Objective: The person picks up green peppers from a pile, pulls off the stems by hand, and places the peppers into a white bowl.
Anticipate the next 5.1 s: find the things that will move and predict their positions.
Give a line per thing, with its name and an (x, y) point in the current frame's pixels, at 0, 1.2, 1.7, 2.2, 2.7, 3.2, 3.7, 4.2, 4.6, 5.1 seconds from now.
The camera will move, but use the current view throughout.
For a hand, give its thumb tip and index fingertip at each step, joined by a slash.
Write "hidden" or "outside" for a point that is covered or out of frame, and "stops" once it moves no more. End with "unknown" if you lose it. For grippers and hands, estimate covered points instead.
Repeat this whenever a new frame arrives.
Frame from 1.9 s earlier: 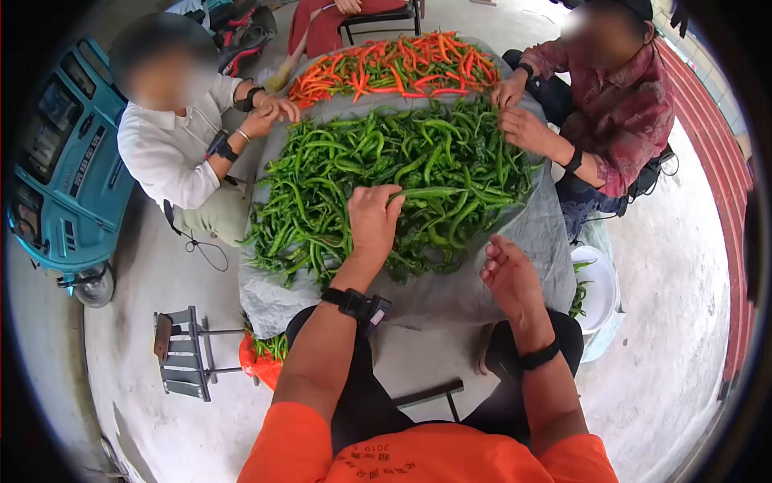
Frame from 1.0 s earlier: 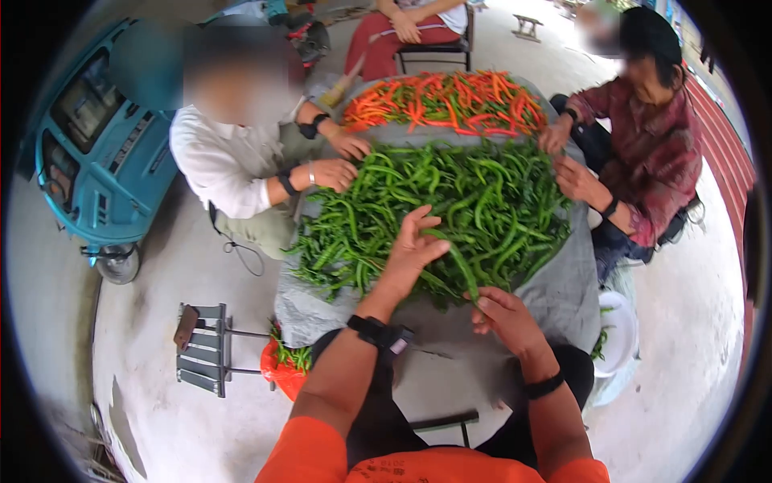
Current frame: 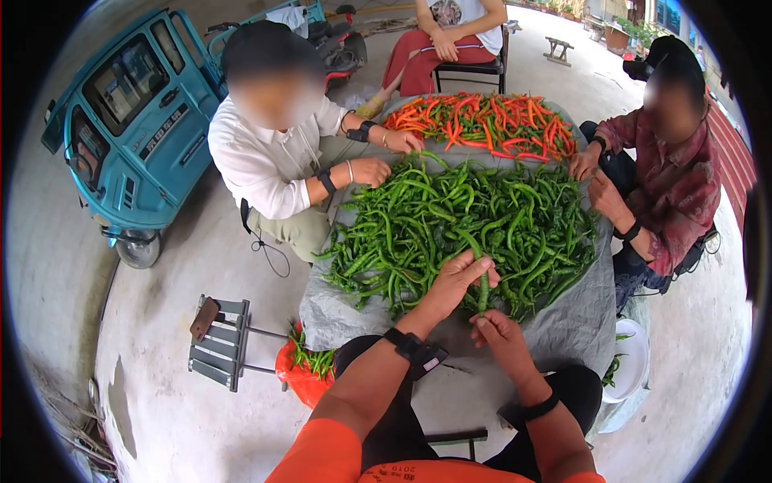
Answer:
long thick green pepper: (482, 275) (487, 269) (484, 283) (488, 283) (487, 281) (486, 292) (599, 284) hidden hidden hidden
left hand: (487, 258)/(492, 270) (448, 231)/(490, 229) (482, 261)/(492, 258) (493, 271)/(495, 268) (489, 250)/(501, 258) (496, 257)/(501, 267) (469, 252)/(468, 242) (489, 265)/(496, 238) (487, 265)/(488, 245) (483, 270)/(485, 261)
right hand: (481, 321)/(472, 324) (490, 315)/(481, 329) (496, 320)/(483, 333) (489, 333)/(483, 332) (492, 331)/(485, 332) (486, 342)/(481, 342) (573, 310)/(562, 307) (643, 329)/(635, 324) (624, 322)/(618, 317) (598, 306)/(592, 302)

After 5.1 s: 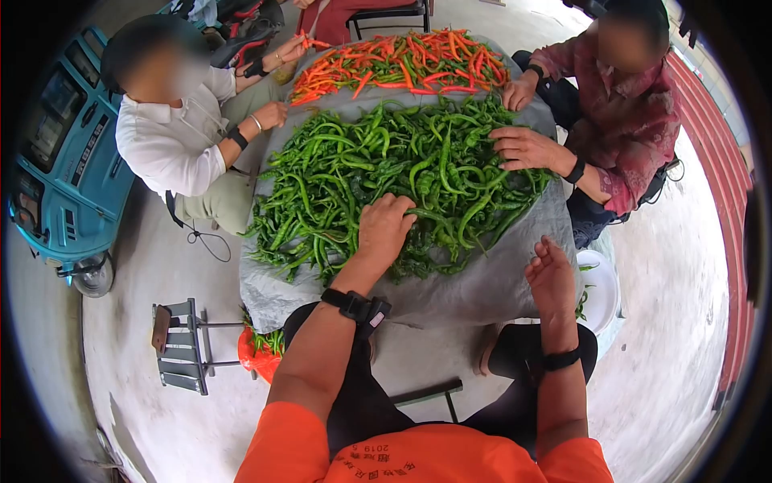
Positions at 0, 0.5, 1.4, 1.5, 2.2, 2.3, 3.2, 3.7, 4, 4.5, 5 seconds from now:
slender curved green pepper: (422, 213) (371, 192) hidden hidden hidden hidden hidden hidden hidden hidden hidden
light green pepper: hidden hidden hidden hidden hidden hidden hidden hidden hidden (402, 193) (415, 207)
left hand: (410, 218)/(410, 207) (353, 200)/(345, 192) (343, 198)/(337, 180) (374, 200)/(374, 182) (370, 186)/(352, 177) (361, 186)/(348, 182) (323, 191)/(319, 189) (427, 227)/(429, 215) (445, 241)/(449, 227) (380, 182)/(388, 186) (394, 189)/(407, 196)
right hand: (552, 243)/(544, 238) (536, 239)/(526, 235) (521, 240)/(510, 238) (517, 241)/(507, 239) (515, 247)/(505, 244) (519, 247)/(508, 244) (510, 245)/(501, 243) (502, 247)/(492, 244) (499, 248)/(488, 247) (494, 248)/(486, 246) (478, 250)/(469, 246)

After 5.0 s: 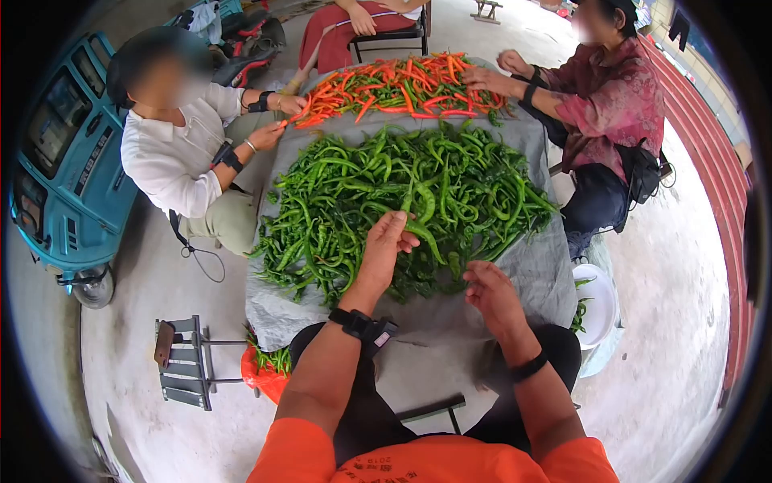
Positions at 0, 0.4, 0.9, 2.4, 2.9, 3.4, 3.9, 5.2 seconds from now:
light green pepper: (419, 229) (452, 261) (449, 265) hidden hidden hidden hidden hidden
hooked green pepper: (427, 199) (470, 247) (479, 271) (445, 224) hidden hidden hidden hidden
left hand: (399, 212)/(411, 218) (441, 242)/(445, 254) (444, 249)/(449, 253) (442, 244)/(441, 226) (395, 211)/(386, 185) (398, 205)/(391, 201) (400, 214)/(402, 199) (393, 227)/(393, 217)
right hand: (478, 268)/(470, 265) (485, 257)/(475, 248) (497, 256)/(492, 242) (484, 267)/(484, 251) (470, 279)/(468, 267) (461, 289)/(456, 281) (454, 295)/(450, 287) (441, 291)/(436, 283)

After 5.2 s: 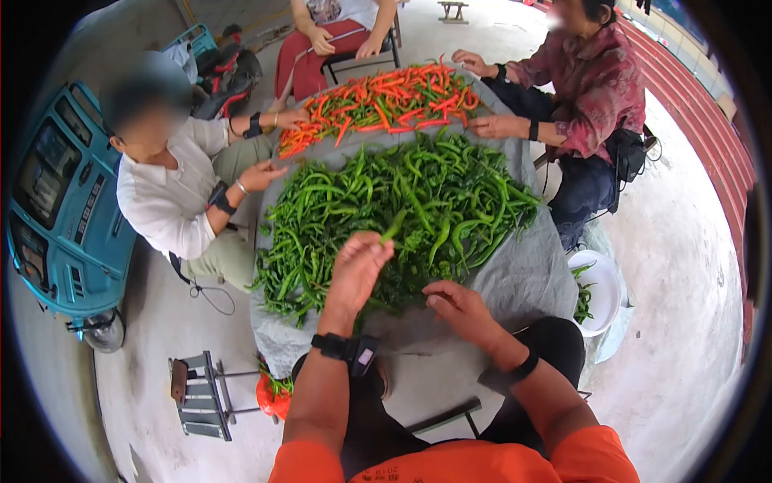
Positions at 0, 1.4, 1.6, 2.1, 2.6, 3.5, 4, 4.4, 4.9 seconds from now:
short green pepper: (391, 232) (434, 309) (428, 267) hidden hidden hidden hidden hidden hidden
long curved green pepper: hidden hidden hidden hidden (460, 273) (427, 239) (409, 250) (410, 268) (414, 246)
left hand: (376, 247)/(375, 237) (441, 303)/(448, 310) (426, 285)/(433, 283) (428, 268)/(424, 248) (451, 279)/(450, 267) (434, 265)/(437, 260) (410, 257)/(413, 246) (375, 245)/(381, 238) (372, 247)/(375, 243)
right hand: (431, 301)/(427, 294) (443, 283)/(433, 288) (452, 275)/(442, 271) (452, 277)/(445, 271) (476, 261)/(464, 265) (439, 300)/(432, 287) (423, 313)/(423, 319) (451, 287)/(444, 302) (486, 260)/(461, 265)

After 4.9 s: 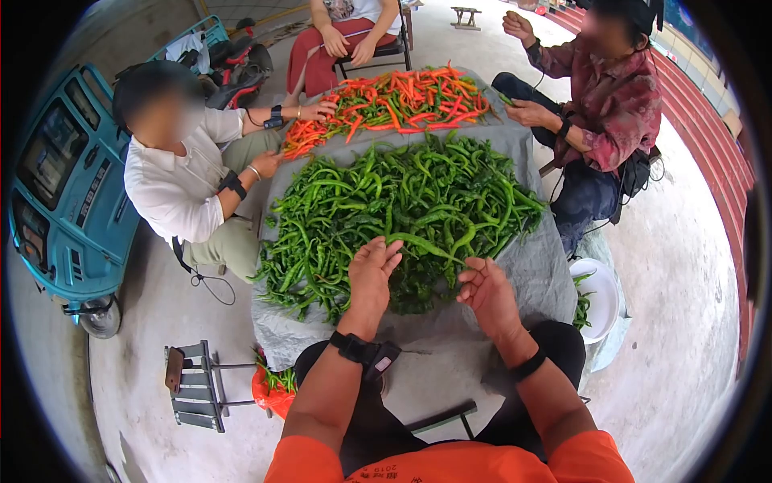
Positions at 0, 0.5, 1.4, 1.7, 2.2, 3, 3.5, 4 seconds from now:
thin arched green pepper: hidden hidden hidden hidden hidden (453, 249) (456, 224) (424, 243)
left hand: (380, 242)/(383, 238) (404, 261)/(398, 251) (445, 195)/(435, 172) (445, 170)/(432, 163) (430, 190)/(431, 186) (418, 258)/(422, 253) (409, 259)/(413, 249) (395, 244)/(412, 245)
right hand: (492, 258)/(467, 263) (480, 265)/(461, 266) (505, 270)/(488, 268) (526, 262)/(511, 259) (531, 256)/(520, 254) (475, 251)/(469, 249) (444, 236)/(438, 237) (445, 249)/(437, 243)

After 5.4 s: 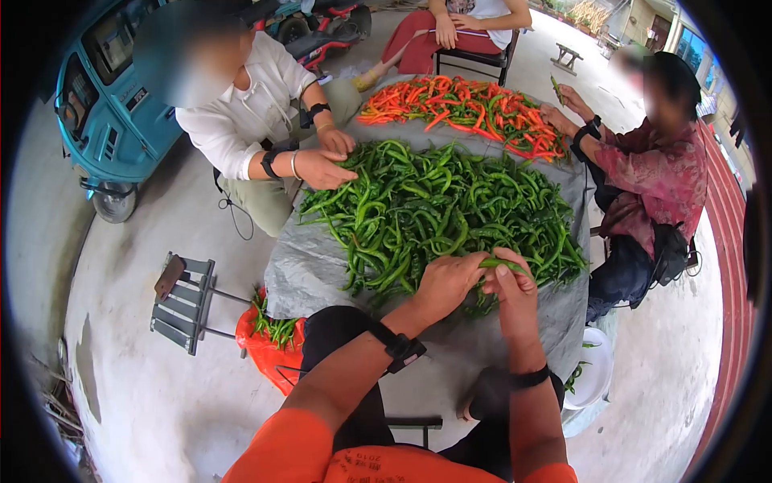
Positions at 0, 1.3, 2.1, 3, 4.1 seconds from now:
left hand: (481, 271)/(483, 256) (416, 248)/(414, 230) (428, 269)/(427, 234) (450, 273)/(449, 236) (441, 380)/(436, 383)
right hand: (500, 268)/(496, 252) (506, 262)/(507, 250) (506, 270)/(517, 254) (492, 267)/(504, 244) (509, 268)/(521, 249)

